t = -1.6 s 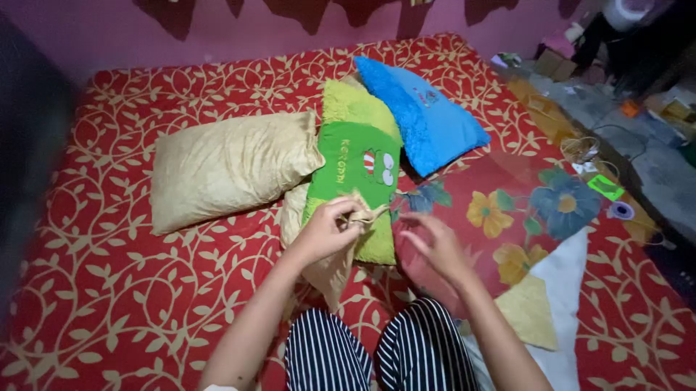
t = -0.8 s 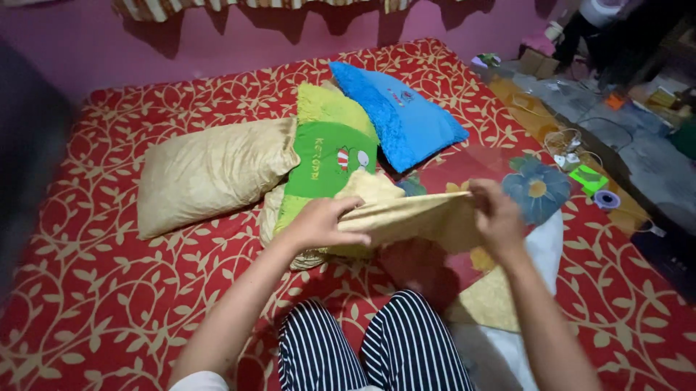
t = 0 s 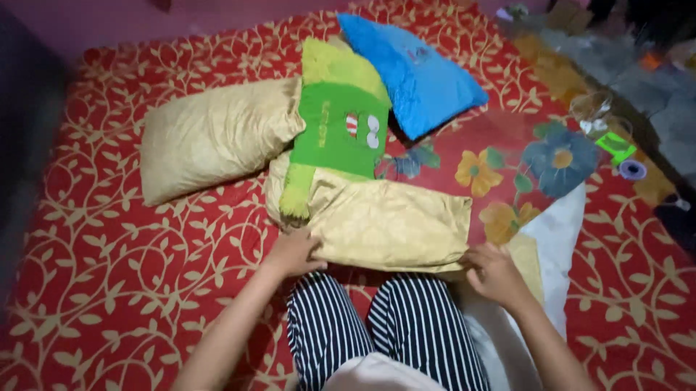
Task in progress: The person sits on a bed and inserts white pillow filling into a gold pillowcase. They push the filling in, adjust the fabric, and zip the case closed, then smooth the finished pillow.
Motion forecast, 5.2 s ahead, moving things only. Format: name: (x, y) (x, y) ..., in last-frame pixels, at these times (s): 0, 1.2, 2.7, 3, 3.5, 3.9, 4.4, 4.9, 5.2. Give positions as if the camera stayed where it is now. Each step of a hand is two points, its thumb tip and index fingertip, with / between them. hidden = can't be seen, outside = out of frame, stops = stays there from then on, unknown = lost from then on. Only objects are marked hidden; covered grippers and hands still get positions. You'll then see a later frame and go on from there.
gold pillowcase: (389, 223) (383, 230) (444, 150) (369, 141) (349, 136) (357, 157) (364, 156) (346, 167) (346, 167)
red floral pillow: (489, 174) (489, 174) (489, 174) (489, 174) (489, 174) (489, 174) (489, 174) (474, 163) (497, 188)
left hand: (324, 265)/(320, 243) (420, 265)/(421, 261) (276, 134)/(283, 138) (281, 203)/(289, 203) (332, 171)/(324, 155) (337, 176)/(335, 162) (359, 194)/(361, 196) (414, 239)/(423, 215) (417, 232)/(421, 207)
right hand: (470, 271)/(464, 260) (435, 289)/(445, 261) (616, 21)/(627, 11) (392, 9)/outside (357, 198)/(359, 192) (372, 248)/(370, 254) (411, 224)/(414, 206) (484, 189)/(497, 191) (542, 177)/(557, 166)

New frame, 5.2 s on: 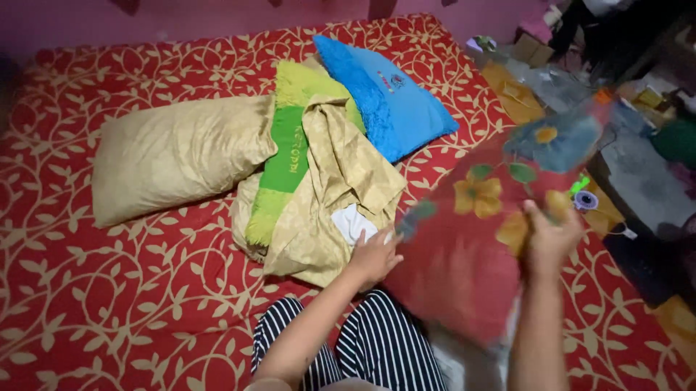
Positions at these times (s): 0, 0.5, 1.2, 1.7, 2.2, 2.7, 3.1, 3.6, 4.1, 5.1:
gold pillowcase: (332, 190) (332, 190) (332, 190) (330, 167) (346, 153) (344, 159) (371, 161) (387, 155) (401, 148) (381, 184)
red floral pillow: (484, 223) (547, 259) (429, 320) (431, 300) (424, 283) (415, 287) (425, 280) (430, 282) (438, 269) (443, 280)
left hand: (400, 258)/(404, 231) (394, 227)/(407, 227) (320, 326)/(308, 298) (346, 211)/(347, 208) (350, 193)/(368, 177) (320, 206)/(322, 201) (294, 213)/(304, 188) (365, 194)/(369, 192) (344, 176)/(359, 144) (341, 228)/(342, 219)
right hand: (526, 207)/(540, 196) (644, 277)/(648, 276) (390, 246)/(403, 242) (364, 238)/(386, 233) (367, 232)/(366, 205) (368, 214)/(376, 198) (428, 190)/(442, 190) (400, 203)/(422, 189) (402, 200)/(421, 184) (335, 278)/(339, 252)

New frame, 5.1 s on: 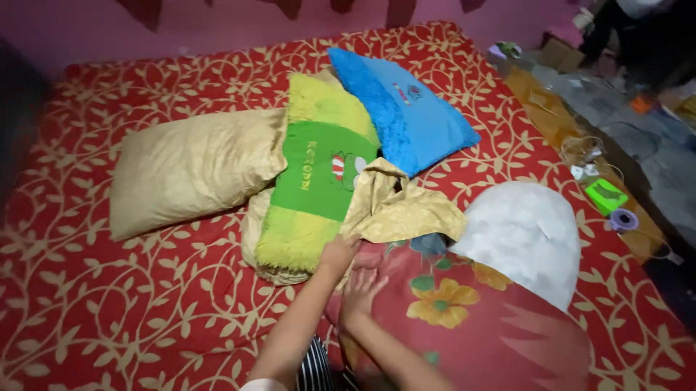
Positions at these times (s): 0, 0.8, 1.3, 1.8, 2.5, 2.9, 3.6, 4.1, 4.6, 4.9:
gold pillowcase: (400, 209) (393, 223) (409, 263) (442, 191) (341, 200) (359, 210) (398, 236) (378, 237) (428, 268) (449, 264)
red floral pillow: (462, 320) (486, 351) (494, 379) (453, 315) (403, 328) (391, 300) (394, 342) (388, 340) (420, 362) (431, 361)
left hand: (355, 252)/(358, 243) (369, 270)/(399, 242) (393, 333)/(407, 321) (333, 305)/(349, 280) (353, 267)/(342, 234) (348, 275)/(342, 255) (325, 279)/(312, 258) (326, 299)/(324, 292) (332, 298)/(346, 299) (349, 320)/(350, 320)
right hand: (345, 308)/(351, 280) (409, 276)/(418, 254) (428, 256)/(419, 240) (374, 205)/(387, 182) (361, 251)/(360, 228) (424, 233)/(427, 237) (492, 295)/(497, 300) (458, 277)/(461, 270) (525, 352)/(521, 351) (523, 343)/(523, 337)

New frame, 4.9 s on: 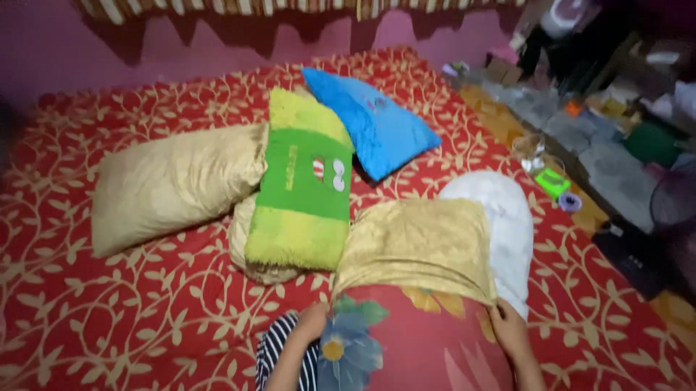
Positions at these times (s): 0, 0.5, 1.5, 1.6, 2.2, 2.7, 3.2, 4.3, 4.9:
gold pillowcase: (419, 248) (438, 238) (442, 201) (440, 190) (360, 300) (398, 300) (401, 305) (426, 307) (389, 326)
red floral pillow: (413, 337) (421, 331) (425, 277) (435, 268) (363, 239) (339, 228) (341, 242) (361, 293) (411, 275)
left hand: (334, 312)/(335, 313) (342, 286)/(357, 296) (339, 235)/(347, 231) (339, 245)/(345, 238) (310, 289)/(312, 272) (372, 271)/(375, 265) (370, 276)/(368, 271) (320, 255)/(323, 244) (368, 268)/(367, 282)
right hand: (488, 306)/(488, 302) (509, 299)/(511, 300) (527, 246)/(544, 245) (551, 247)/(559, 244) (441, 204)/(433, 202) (412, 200)/(403, 208) (410, 270)/(416, 272) outside/(316, 374) (336, 284)/(337, 277)

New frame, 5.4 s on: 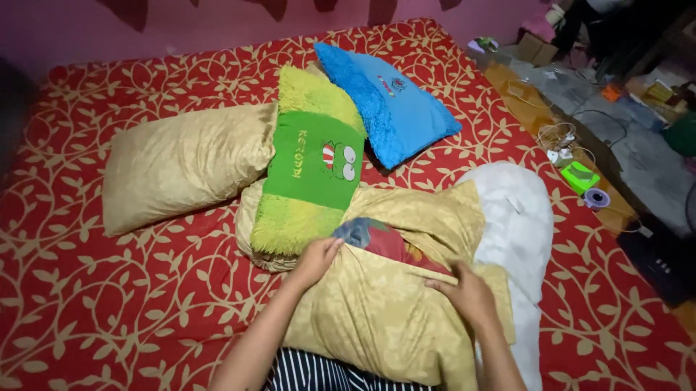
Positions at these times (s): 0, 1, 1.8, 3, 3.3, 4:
gold pillowcase: (391, 288) (473, 279) (478, 272) (479, 271) (477, 270) (478, 259)
red floral pillow: (389, 244) (410, 229) (430, 207) (416, 235) hidden hidden
left hand: (341, 242)/(338, 247) (396, 225)/(386, 212) (421, 225)/(417, 218) (411, 214)/(403, 200) (413, 191)/(416, 190) (421, 273)/(425, 260)
right hand: (429, 283)/(446, 265) (416, 308)/(421, 315) (419, 225)/(431, 209) (422, 218)/(421, 206) (419, 222)/(415, 209) (416, 217)/(415, 212)

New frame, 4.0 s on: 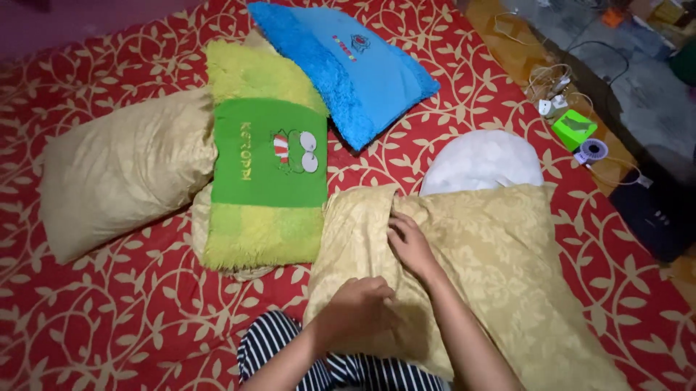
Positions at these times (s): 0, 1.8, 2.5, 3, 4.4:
gold pillowcase: (457, 282) (499, 347) (445, 304) (440, 330) (168, 179)
left hand: (390, 316)/(393, 298) (402, 208)/(421, 171) (399, 282)/(384, 249) (324, 288)/(323, 277) (359, 282)/(335, 239)
right hand: (386, 229)/(386, 221) outside (500, 292)/(542, 279) (551, 309)/(582, 312) (356, 257)/(363, 242)

